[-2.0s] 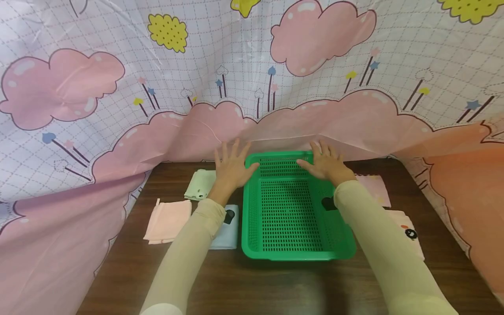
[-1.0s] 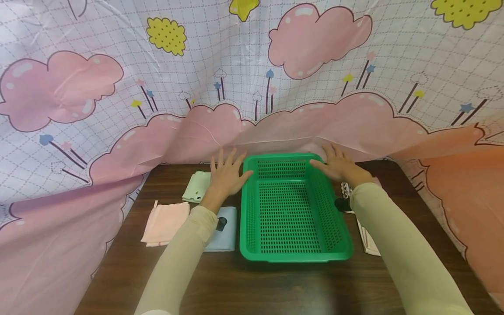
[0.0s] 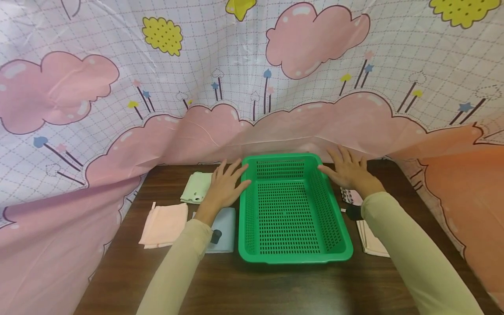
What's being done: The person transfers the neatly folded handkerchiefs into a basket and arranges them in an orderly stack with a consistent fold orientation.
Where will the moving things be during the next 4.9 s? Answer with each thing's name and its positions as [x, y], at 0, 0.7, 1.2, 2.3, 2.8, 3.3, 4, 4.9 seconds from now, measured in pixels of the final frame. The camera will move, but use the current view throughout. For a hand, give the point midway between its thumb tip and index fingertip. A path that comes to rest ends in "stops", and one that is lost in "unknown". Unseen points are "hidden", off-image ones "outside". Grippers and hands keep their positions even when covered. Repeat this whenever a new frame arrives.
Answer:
right hand: [325, 157] [334, 162] unknown

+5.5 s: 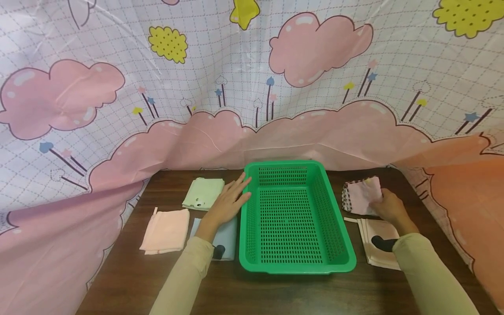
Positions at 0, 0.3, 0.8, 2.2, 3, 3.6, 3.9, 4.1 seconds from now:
pink handkerchief with checkered trim: [362, 196] [363, 196] [363, 193] [365, 179] [351, 172] [335, 169] [328, 169] [324, 169]
right hand: [377, 197] [375, 196] [372, 193] [375, 177] [361, 170] [343, 167] [335, 167] [332, 167]

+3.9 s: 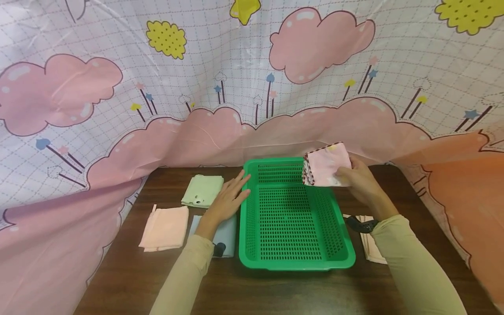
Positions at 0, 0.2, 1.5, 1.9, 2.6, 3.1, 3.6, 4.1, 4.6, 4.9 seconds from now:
pink handkerchief with checkered trim: [328, 166] [324, 166] [296, 167] [290, 167] [283, 170] [281, 173] [278, 180] [277, 190] stops
right hand: [335, 164] [332, 165] [306, 164] [299, 165] [293, 168] [293, 171] [290, 175] [287, 185] [286, 190] [287, 192]

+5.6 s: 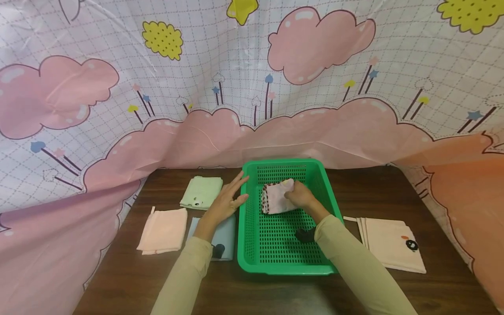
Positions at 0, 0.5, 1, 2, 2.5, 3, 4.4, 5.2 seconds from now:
right hand: [293, 185] [294, 182] [294, 178] [287, 174] [292, 173] unknown

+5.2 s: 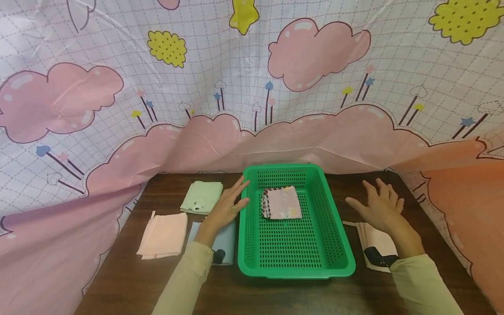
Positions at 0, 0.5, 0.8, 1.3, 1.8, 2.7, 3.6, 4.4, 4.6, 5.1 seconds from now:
peach handkerchief with black emblem: [383, 244] [383, 244] [383, 244] [383, 244] [383, 244] [383, 244] [388, 245] [387, 242] [388, 238] [389, 228]
right hand: [357, 187] [368, 199] [372, 207] [378, 218] [385, 228] [402, 242] [399, 239] [398, 233] [398, 230] [399, 221]

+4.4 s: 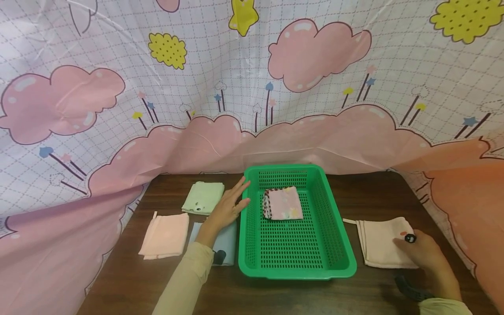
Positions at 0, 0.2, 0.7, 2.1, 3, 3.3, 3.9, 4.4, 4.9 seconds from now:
peach handkerchief with black emblem: [387, 243] [388, 240] [389, 230] [384, 198] [365, 184] [354, 180] [333, 176] [319, 173] [308, 171]
right hand: [400, 234] [401, 231] [401, 222] [394, 192] [375, 178] [365, 173] [342, 169] [331, 166] [320, 164]

